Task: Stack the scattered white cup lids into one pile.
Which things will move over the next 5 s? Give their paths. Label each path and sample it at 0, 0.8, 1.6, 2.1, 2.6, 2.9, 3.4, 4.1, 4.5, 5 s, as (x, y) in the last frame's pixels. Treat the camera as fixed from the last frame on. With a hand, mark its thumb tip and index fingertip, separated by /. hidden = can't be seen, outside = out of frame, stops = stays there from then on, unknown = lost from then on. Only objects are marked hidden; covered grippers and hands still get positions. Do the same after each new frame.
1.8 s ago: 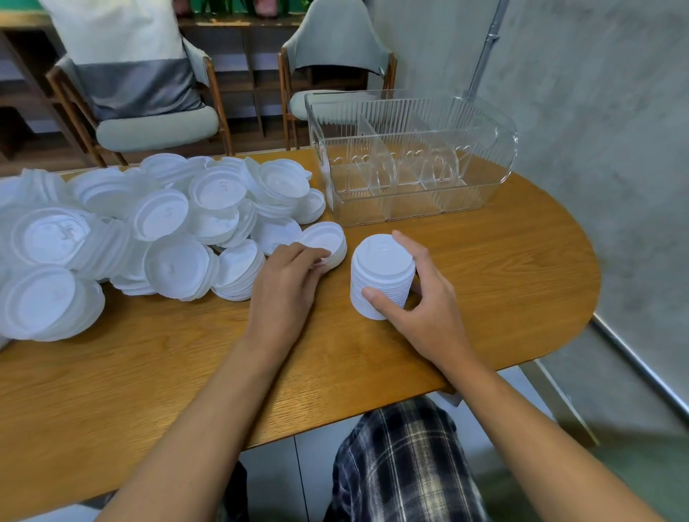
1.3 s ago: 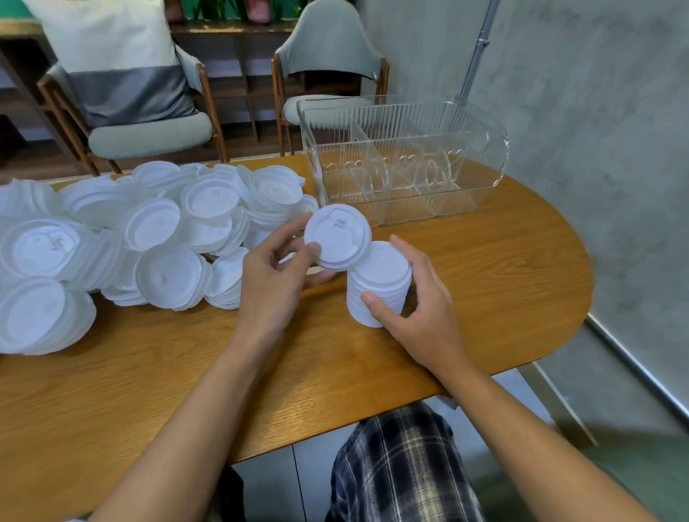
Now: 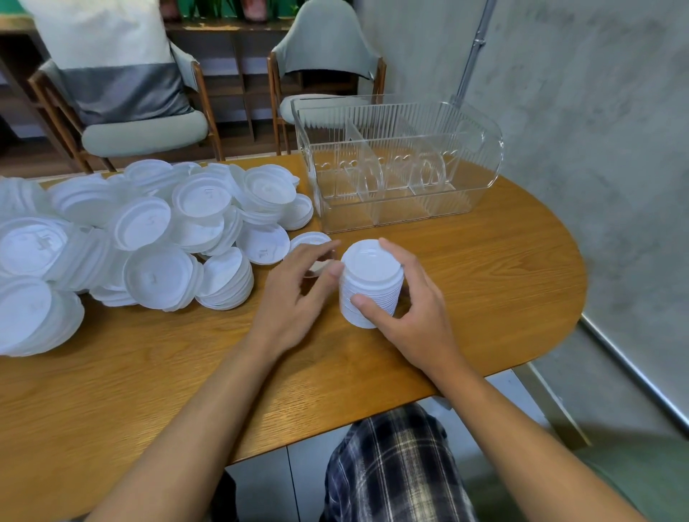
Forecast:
white cup lid: (310, 248) (319, 248) (370, 259) (371, 261) (372, 261) (372, 261) (372, 261) hidden hidden hidden
white cup lid: hidden hidden (323, 266) (323, 266) (316, 261) (322, 265) (320, 236) (370, 254) (373, 258) (373, 260)
left hand: (342, 265)/(341, 245) (315, 261)/(301, 225) (365, 267)/(354, 232) (376, 274)/(364, 238) (313, 288)/(323, 272) (317, 279)/(322, 254) (307, 238)/(301, 212) (352, 248)/(358, 233) (379, 271)/(364, 233) (313, 275)/(309, 252)
right hand: (358, 297)/(381, 244) (359, 293)/(381, 244) (362, 291)/(391, 235) (359, 296)/(384, 243) (356, 299)/(384, 243) (356, 299)/(383, 244) (361, 291)/(385, 241) (361, 292)/(392, 238) (362, 290)/(392, 234) (357, 297)/(384, 243)

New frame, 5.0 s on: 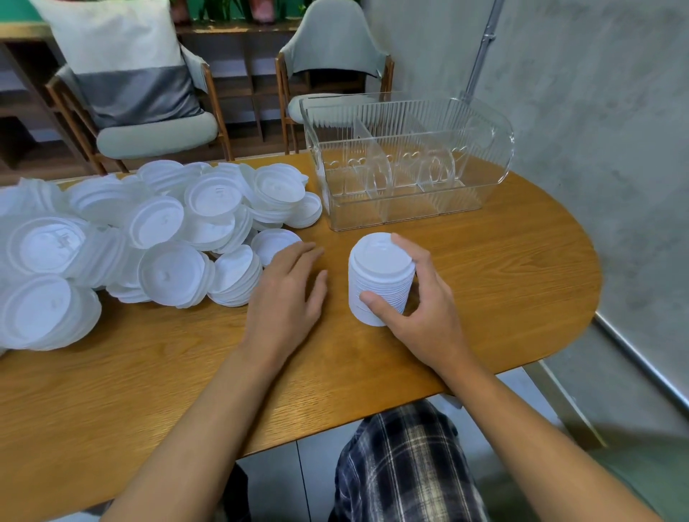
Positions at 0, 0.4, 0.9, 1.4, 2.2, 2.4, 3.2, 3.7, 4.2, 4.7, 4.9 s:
stack of white cup lids: (380, 282) (380, 282) (380, 282) (380, 282) (382, 287) (382, 288) (315, 287) stops
white cup lid: (276, 246) (293, 251) (328, 246) (349, 230) (381, 251) (380, 257) (375, 262) (338, 253) (338, 253) (338, 253) hidden
white cup lid: (230, 268) (230, 268) (230, 268) (230, 268) (230, 268) (230, 268) (230, 268) (234, 270) (233, 266) (279, 243) (306, 240)
left hand: (322, 272)/(318, 250) (302, 286)/(313, 266) (321, 271)/(321, 263) (319, 231)/(332, 202) (380, 274)/(373, 205) (367, 277)/(374, 208) (380, 288)/(364, 224) (258, 280)/(256, 265) (247, 290)/(246, 263) (256, 236)/(255, 215) (280, 230)/(294, 216)
right hand: (366, 294)/(393, 240) (367, 294)/(394, 240) (365, 293)/(393, 241) (373, 287)/(403, 230) (374, 291)/(407, 228) (372, 291)/(404, 230) (369, 297)/(391, 243) (321, 298)/(348, 236) (311, 297)/(341, 235) (309, 284)/(339, 237) (309, 284)/(350, 222)

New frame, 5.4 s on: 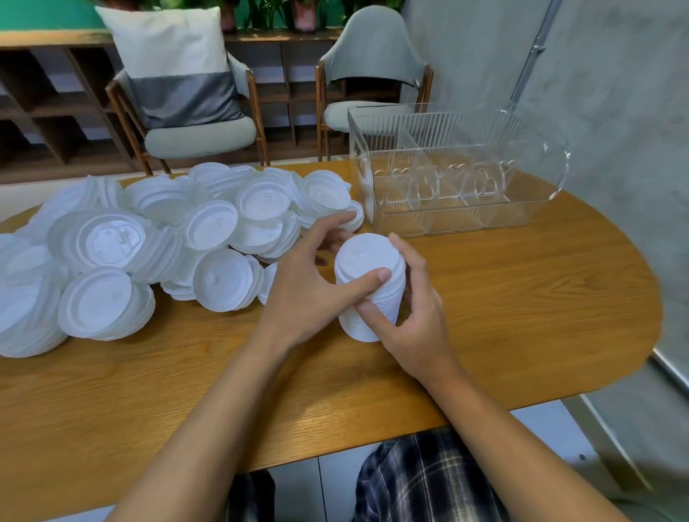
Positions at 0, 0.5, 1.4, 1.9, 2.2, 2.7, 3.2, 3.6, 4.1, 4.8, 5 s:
white cup lid: hidden hidden (289, 284) (295, 273) (311, 253) (355, 263) (369, 267) stops
white cup lid: hidden hidden hidden hidden (295, 298) (295, 298) (295, 298) (295, 298) (295, 298) (299, 275) (307, 260)
left hand: (384, 276)/(357, 219) (374, 289)/(357, 215) (309, 287)/(305, 265) (303, 296)/(303, 271) (304, 258)/(295, 234) (327, 244)/(333, 231) (385, 280)/(366, 233) (386, 285)/(367, 236) (393, 288)/(372, 238) (303, 294)/(310, 271) (310, 271)/(305, 240)
right hand: (358, 299)/(393, 239) (359, 297)/(389, 240) (353, 307)/(385, 251) (352, 307)/(383, 250) (355, 305)/(384, 251) (355, 304)/(397, 234) (359, 303)/(398, 236) (359, 302)/(390, 242) (358, 308)/(390, 248) (353, 306)/(381, 249) (353, 305)/(382, 251)

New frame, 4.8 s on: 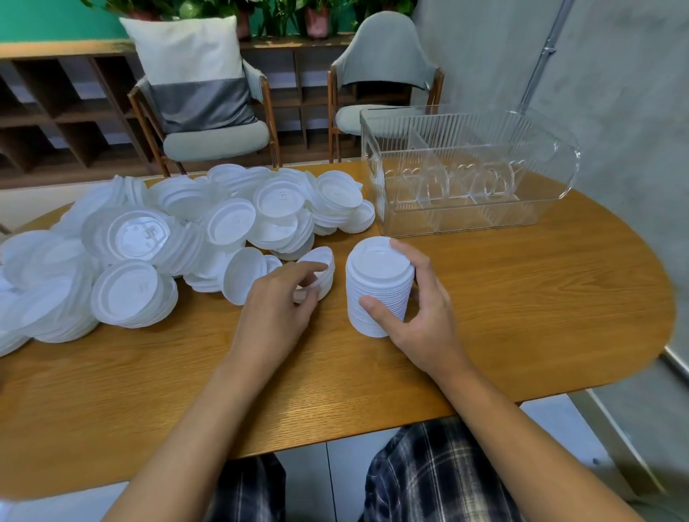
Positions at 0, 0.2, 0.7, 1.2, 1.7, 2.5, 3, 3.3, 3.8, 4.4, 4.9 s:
white cup lid: (314, 266) (322, 251) (364, 236) (383, 257) (382, 260) (383, 262) (383, 262) (383, 262) hidden hidden hidden
white cup lid: hidden (312, 284) (312, 284) hidden hidden (317, 280) (336, 221) (362, 229) (382, 257) (383, 259) (360, 258)
left hand: (316, 288)/(323, 266) (323, 264)/(319, 235) (327, 225)/(339, 210) (400, 265)/(383, 230) (395, 276)/(379, 237) (318, 300)/(324, 281) (311, 204)/(319, 178) (339, 203)/(350, 190) (403, 258)/(390, 229) (386, 284)/(378, 228) (264, 298)/(270, 284)
right hand: (364, 298)/(391, 244) (364, 297)/(392, 245) (370, 295)/(411, 230) (371, 293)/(401, 237) (370, 295)/(395, 242) (370, 295)/(396, 243) (372, 292)/(397, 241) (372, 292)/(410, 228) (373, 290)/(399, 236) (367, 299)/(399, 239) (357, 298)/(389, 238)

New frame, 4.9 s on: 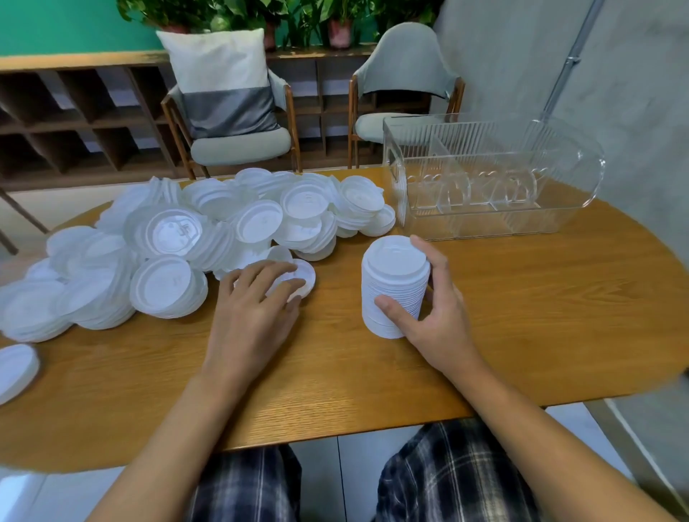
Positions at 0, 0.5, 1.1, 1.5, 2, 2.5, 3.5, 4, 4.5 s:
white cup lid: (266, 271) (254, 274) (317, 238) (372, 247) (380, 259) (381, 263) (382, 265) (382, 265) hidden
white cup lid: (295, 279) (295, 279) (295, 279) (295, 279) (295, 279) (295, 279) (312, 280) (344, 231) (381, 257)
left hand: (289, 295)/(295, 282) (260, 298)/(275, 289) (279, 219)/(295, 219) (363, 205)/(365, 232) (398, 276)/(383, 217) (394, 281)/(380, 211) (312, 291)/(313, 291) (313, 206)/(336, 213) (368, 252)/(374, 229)
right hand: (380, 297)/(411, 240) (363, 296)/(395, 238) (365, 297)/(395, 241) (366, 296)/(417, 226) (372, 295)/(399, 236) (374, 294)/(403, 235) (371, 296)/(397, 244) (372, 294)/(400, 241) (374, 294)/(405, 236)

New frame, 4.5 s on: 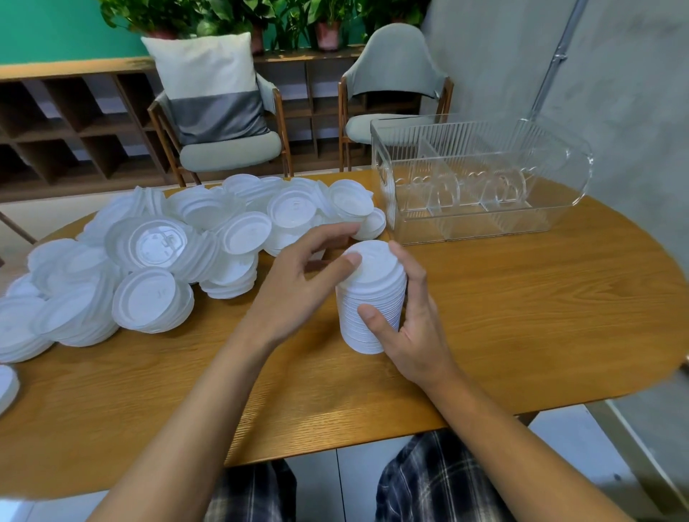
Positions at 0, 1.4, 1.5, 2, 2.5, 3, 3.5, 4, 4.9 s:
stack of white cup lids: (371, 302) (371, 302) (371, 302) (371, 302) (371, 302) (371, 302) (371, 302) (371, 302) (533, 266)
white cup lid: hidden (302, 235) (302, 232) (314, 225) (319, 241) (364, 244) (375, 257) (375, 262) (544, 233)
left hand: (356, 259)/(361, 236) (294, 229)/(294, 217) (287, 227)/(291, 227) (308, 241)/(308, 234) (291, 230)/(297, 202) (343, 255)/(344, 229) (379, 277)/(371, 231) (384, 281)/(371, 237) (453, 304)/(445, 308)
right hand: (363, 303)/(393, 242) (362, 299)/(391, 243) (362, 300)/(391, 244) (363, 298)/(390, 247) (366, 296)/(394, 246) (372, 291)/(404, 237) (377, 289)/(410, 231) (361, 304)/(405, 238) (498, 291)/(580, 226)

